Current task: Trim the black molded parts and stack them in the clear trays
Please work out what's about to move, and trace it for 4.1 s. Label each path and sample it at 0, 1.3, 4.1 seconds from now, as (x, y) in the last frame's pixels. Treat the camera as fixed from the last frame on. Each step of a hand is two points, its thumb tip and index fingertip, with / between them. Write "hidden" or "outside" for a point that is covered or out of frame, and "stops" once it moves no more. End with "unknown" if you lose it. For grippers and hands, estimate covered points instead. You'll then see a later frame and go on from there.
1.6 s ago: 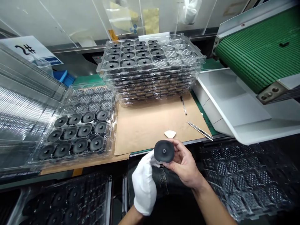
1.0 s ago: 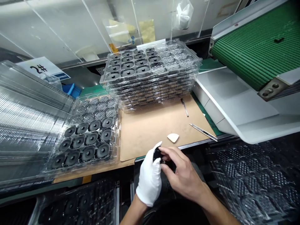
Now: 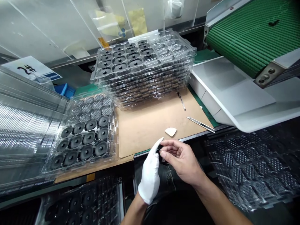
large black molded disc: (160, 153) (160, 149) (180, 152)
left hand: (158, 154)/(161, 143) (160, 151)/(160, 142) (179, 154)/(180, 143)
right hand: (161, 153)/(160, 144) (161, 151)/(164, 140) (192, 146)/(180, 144)

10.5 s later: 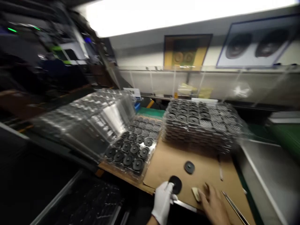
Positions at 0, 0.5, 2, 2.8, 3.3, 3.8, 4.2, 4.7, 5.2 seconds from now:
large black molded disc: (175, 184) (176, 179) (185, 183) (183, 179) (185, 186) (185, 188) (187, 192) (190, 210) (192, 220)
cream wedge sponge: (196, 194) (201, 196) (200, 202) (194, 204) (199, 190) (200, 198) (198, 194) (194, 198) (195, 206)
left hand: (173, 179)/(175, 188) (178, 183)/(177, 186) (182, 187)/(184, 188) (182, 186)/(183, 189) (183, 190)/(185, 190) (181, 191)/(183, 193) (183, 194)/(186, 194) (183, 198)/(190, 203) (189, 204)/(193, 217)
right hand: (203, 190)/(205, 186) (199, 196)/(203, 194) (199, 207)/(197, 195) (195, 211)/(193, 198) (203, 195)/(199, 184) (202, 202)/(199, 191) (201, 197)/(197, 188) (196, 201)/(192, 196) (200, 208)/(192, 202)

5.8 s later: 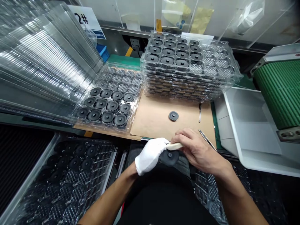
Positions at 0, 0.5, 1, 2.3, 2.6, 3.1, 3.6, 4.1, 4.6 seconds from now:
large black molded disc: (170, 155) (163, 134) (161, 122) (166, 128) (165, 126) (169, 131) (169, 131) (172, 144) (173, 138)
cream wedge sponge: (174, 146) (175, 139) (173, 140) (180, 133) (174, 140) (187, 125) (180, 138) (183, 141) (186, 130)
left hand: (169, 144)/(171, 153) (155, 130)/(162, 129) (158, 127)/(160, 125) (164, 132)/(166, 131) (163, 131)/(164, 134) (166, 137)/(169, 140) (166, 133)/(168, 133) (166, 138)/(172, 139) (167, 140)/(171, 139)
right hand: (181, 145)/(171, 145) (178, 142)/(173, 140) (173, 143)/(170, 138) (183, 136)/(179, 132) (176, 143)/(172, 136) (192, 130)/(187, 123) (183, 142)/(178, 136) (188, 142)/(180, 139) (184, 134)/(181, 129)

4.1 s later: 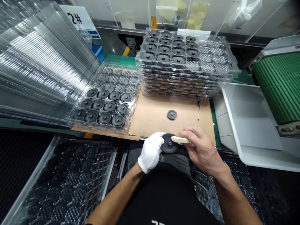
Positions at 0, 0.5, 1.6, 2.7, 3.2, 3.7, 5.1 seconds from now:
large black molded disc: (169, 143) (170, 137) (167, 133) (163, 126) (157, 125) (159, 126) (169, 130)
cream wedge sponge: (180, 139) (183, 129) (189, 125) (169, 129) (177, 126) (177, 129) hidden
left hand: (163, 138)/(169, 138) (164, 139)/(168, 138) (164, 137)/(168, 133) (162, 131)/(165, 129) (154, 128)/(159, 129) (156, 129)/(162, 133) (158, 138)/(159, 129)
right hand: (185, 141)/(177, 138) (181, 133)/(177, 128) (189, 128)/(187, 123) (170, 131)/(167, 126) (174, 127)/(176, 125) (174, 132)/(176, 123) (165, 139)/(171, 122)

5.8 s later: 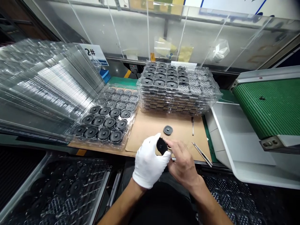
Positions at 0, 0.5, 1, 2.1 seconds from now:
large black molded disc: (162, 146) (162, 147) (163, 149) (165, 152)
left hand: (164, 148)/(160, 135) (164, 152)/(164, 139) (165, 153)/(165, 141) (164, 149)/(169, 142)
right hand: (171, 153)/(164, 140) (165, 152)/(165, 142) (165, 151)/(164, 142) (172, 147)/(171, 141)

